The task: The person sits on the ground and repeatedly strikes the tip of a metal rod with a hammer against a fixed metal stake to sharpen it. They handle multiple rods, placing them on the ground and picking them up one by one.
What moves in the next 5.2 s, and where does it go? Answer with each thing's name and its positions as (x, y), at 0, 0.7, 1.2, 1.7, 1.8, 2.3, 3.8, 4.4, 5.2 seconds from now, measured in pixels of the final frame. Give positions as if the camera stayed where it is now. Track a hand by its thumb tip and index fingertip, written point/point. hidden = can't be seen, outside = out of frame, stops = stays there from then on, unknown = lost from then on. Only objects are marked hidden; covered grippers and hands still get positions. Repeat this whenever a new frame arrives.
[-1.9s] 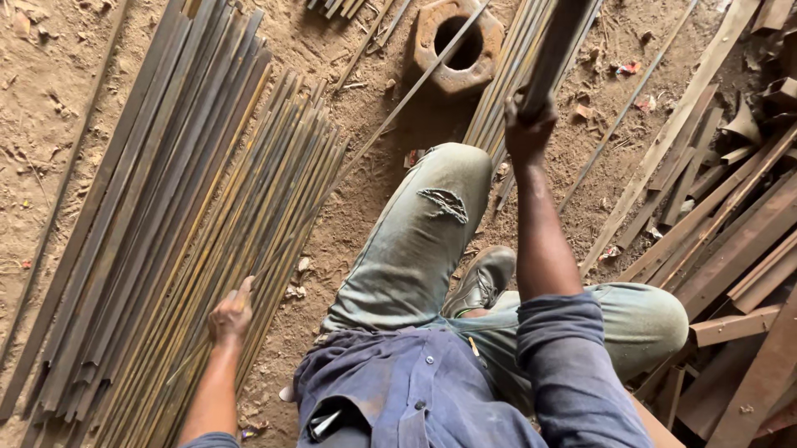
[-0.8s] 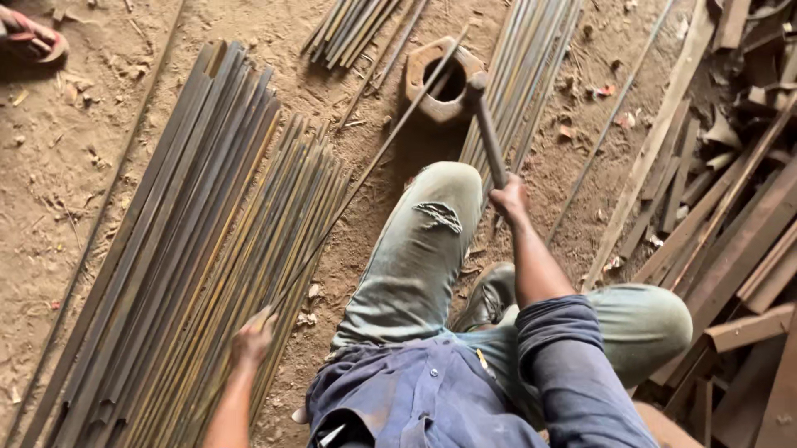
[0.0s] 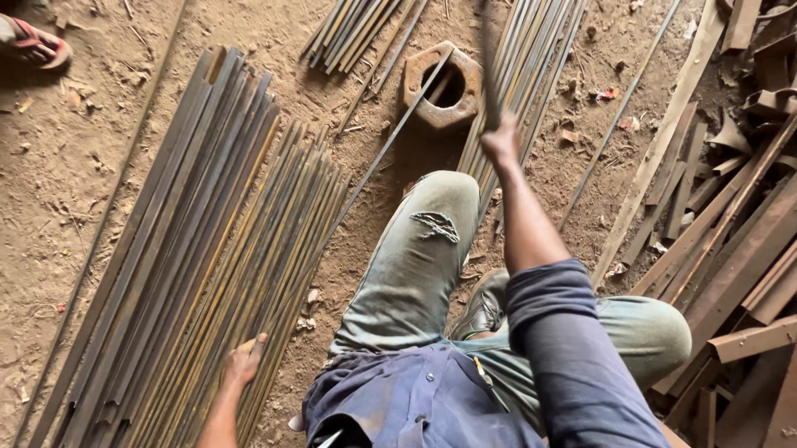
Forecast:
hammer: (489, 68) (492, 157) (496, 148) (502, 149) (503, 149) (492, 153) (538, 98) (487, 146) (483, 141)
thin square metal rod: (359, 189) (436, 113) (607, 122) (664, 129) (666, 131) (471, 125) (389, 184) (395, 143) (601, 116)
left hand: (267, 328)/(263, 331) (369, 225)/(367, 230) (584, 195)/(599, 219) (657, 176)/(681, 197) (658, 176)/(680, 198) (458, 158)/(458, 174) (266, 334)/(264, 327) (314, 274)/(307, 266) (586, 178)/(634, 158)
right hand: (489, 124)/(492, 116) (499, 214)/(505, 203) (512, 196)/(515, 184) (584, 213)/(592, 203) (588, 212)/(597, 204) (490, 208)/(501, 203) (505, 150)/(517, 141) (484, 201)/(491, 190) (496, 209)/(503, 194)

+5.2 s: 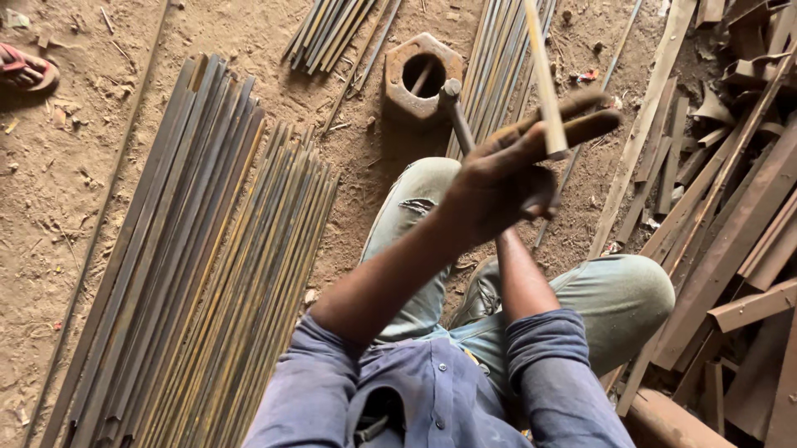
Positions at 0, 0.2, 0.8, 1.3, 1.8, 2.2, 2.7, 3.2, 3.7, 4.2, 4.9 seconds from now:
hammer: (461, 124) (462, 134) (467, 129) (462, 162) (464, 167) (467, 166) (464, 173) (461, 157) (455, 145) (468, 142) (469, 157)
thin square metal rod: (542, 68) (580, 65) (607, 56) (426, 99) (428, 79) (448, 73) (434, 88) (423, 88) (419, 84) (434, 64) (510, 34)
left hand: (533, 130)/(580, 108) (565, 112)/(614, 133) (594, 105)/(633, 147) (369, 210)/(373, 228) (370, 189)/(368, 204) (383, 180)/(377, 189) (361, 201)/(351, 204) (351, 211)/(343, 207) (351, 205)/(352, 205) (364, 196)/(362, 198) (475, 140)/(476, 166)
right hand: (479, 191)/(485, 176) (478, 190)/(486, 176) (478, 191)/(491, 179) (464, 209)/(470, 193) (470, 216)/(478, 207) (478, 214)/(485, 204) (478, 219)/(482, 207) (464, 206)/(478, 185) (459, 191)/(476, 165) (476, 197)/(485, 172) (496, 170)/(469, 184)

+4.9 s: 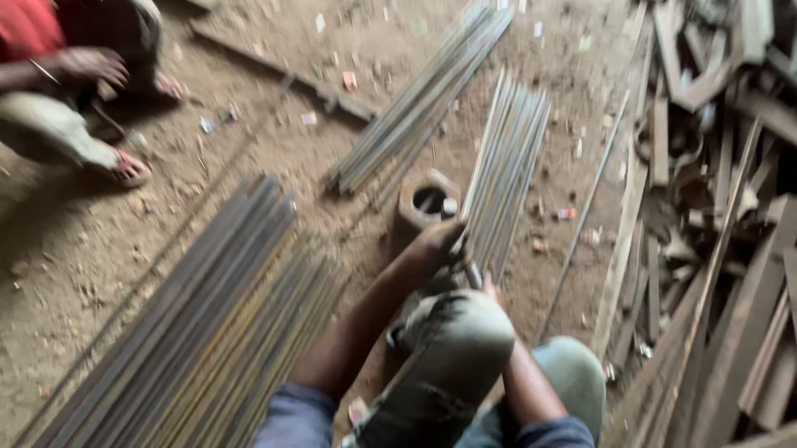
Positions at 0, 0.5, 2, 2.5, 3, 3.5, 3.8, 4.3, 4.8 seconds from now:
hammer: (466, 255) (456, 239) (490, 213) (463, 221) (452, 248) (458, 247) (451, 244) (454, 232) (487, 208)
thin square metal rod: (483, 156) (513, 145) (419, 238) (413, 243) (427, 204) (501, 172) (498, 171) (483, 186) (426, 221)
left hand: (461, 222)/(463, 243) (515, 182)/(536, 204) (375, 323)/(375, 332) (357, 354)/(357, 359) (421, 231)/(430, 242) (496, 183)/(518, 201) (497, 182)/(513, 196) (480, 216)/(502, 218) (406, 278)/(411, 292)
right hand: (488, 267)/(466, 279) (467, 304)/(472, 298) (488, 247)/(480, 257) (464, 251)/(465, 265) (461, 271)/(459, 290) (455, 271)/(452, 289) (457, 272)/(455, 292) (470, 266)/(465, 290) (482, 240)/(474, 252)

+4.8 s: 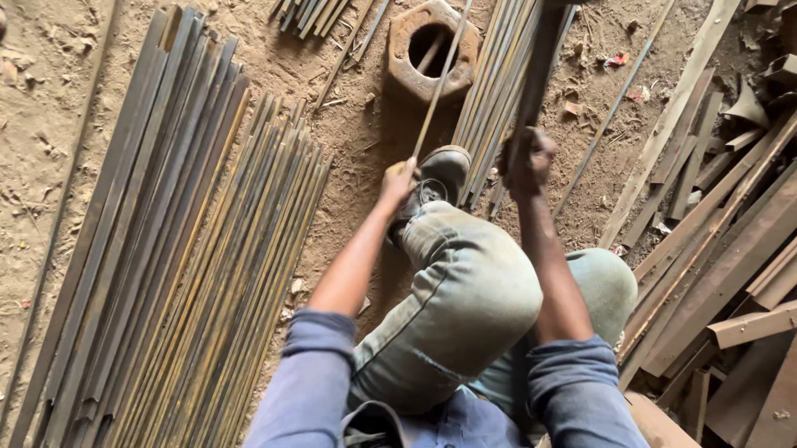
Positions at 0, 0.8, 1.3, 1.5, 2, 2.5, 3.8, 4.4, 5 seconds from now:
hammer: (538, 77) (485, 129) (480, 117) (481, 118) (488, 122) (535, 77) (486, 122) (484, 126) (479, 121)
thin square metal rod: (441, 81) (453, 74) (634, 52) (664, 46) (450, 80) (432, 85) (411, 122) (478, 79) (659, 67)
left hand: (413, 157)/(418, 174) (420, 154)/(424, 174) (640, 77)/(677, 108) (668, 59)/(719, 92) (441, 110)/(443, 127) (386, 178)/(388, 196) (347, 245)/(349, 252) (462, 126)/(478, 117) (656, 99)/(697, 127)
right hand: (524, 125)/(509, 140) (479, 178)/(490, 175) (479, 176)/(488, 171) (477, 177)/(486, 177) (490, 159)/(486, 186) (533, 134)/(508, 154) (491, 152)/(491, 175) (484, 159)/(482, 182) (481, 167)/(473, 178)

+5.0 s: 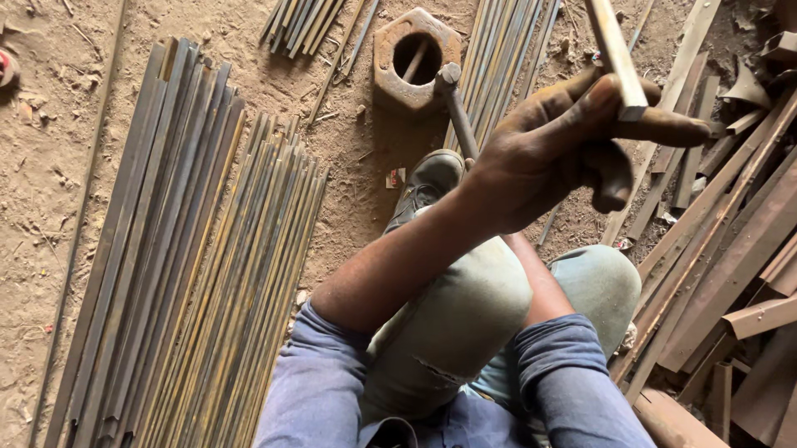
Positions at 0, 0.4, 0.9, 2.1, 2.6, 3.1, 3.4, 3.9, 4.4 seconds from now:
hammer: (461, 122) (461, 124) (462, 77) (503, 166) (493, 176) (493, 176) (493, 176) (493, 176) (492, 160)
thin square metal rod: (615, 52) (611, 30) (476, 85) (450, 63) (634, 104) (622, 95) (616, 79) stops
thin square metal rod: (361, 37) (361, 37) (361, 37) (361, 37) (361, 37) (361, 37) (361, 37) (361, 37) (363, 3)
left hand: (588, 87)/(632, 109) (600, 68)/(653, 114) (470, 125)/(499, 114) (368, 154)/(360, 162) (483, 204)/(477, 197) (360, 143)/(362, 149) (336, 107)/(336, 109) (322, 98)/(318, 73) (329, 57)/(334, 67)
right hand: (470, 166)/(464, 178) (467, 164)/(461, 176) (477, 160)/(470, 172) (499, 188)/(486, 211) (528, 177)/(522, 178) (540, 199)/(543, 190) (457, 208)/(462, 189) (468, 216)/(474, 200) (467, 223)/(475, 201)

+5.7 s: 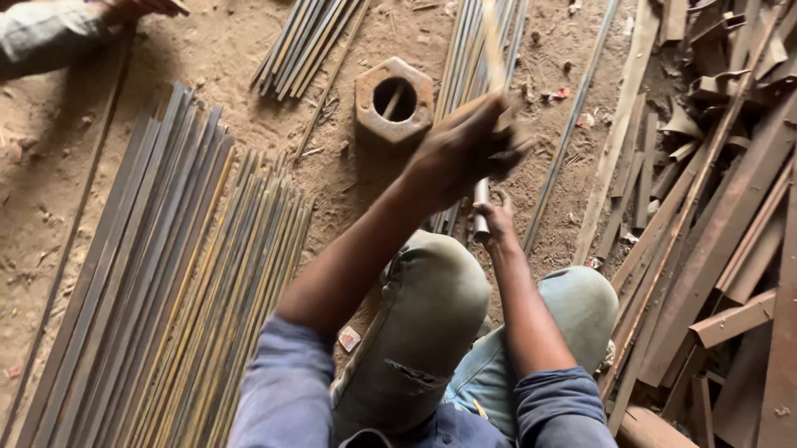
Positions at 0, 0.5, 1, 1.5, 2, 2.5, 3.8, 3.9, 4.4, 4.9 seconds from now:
hammer: (482, 193) (471, 210) (473, 178) (547, 67) (490, 58) (442, 133) (449, 147) (447, 145) (508, 77) (452, 91)
thin square metal rod: (493, 50) (528, 48) (392, 106) (389, 131) (383, 141) (386, 149) (424, 143) (402, 132) (383, 133) (369, 156)
left hand: (485, 102)/(512, 120) (523, 63)/(555, 79) (369, 182)/(372, 192) (352, 238)/(358, 245) (346, 262)/(349, 265) (351, 267)/(355, 272) (419, 97)/(433, 100) (403, 136)/(408, 140) (345, 231)/(350, 247) (320, 279)/(323, 291)
right hand: (476, 205)/(500, 188) (484, 198)/(465, 202) (481, 190)/(462, 204) (501, 121)/(494, 109) (492, 82)/(486, 78) (451, 168)/(456, 165) (468, 173)/(460, 201) (468, 169)/(458, 196) (499, 133)/(478, 139) (470, 128)/(457, 148)

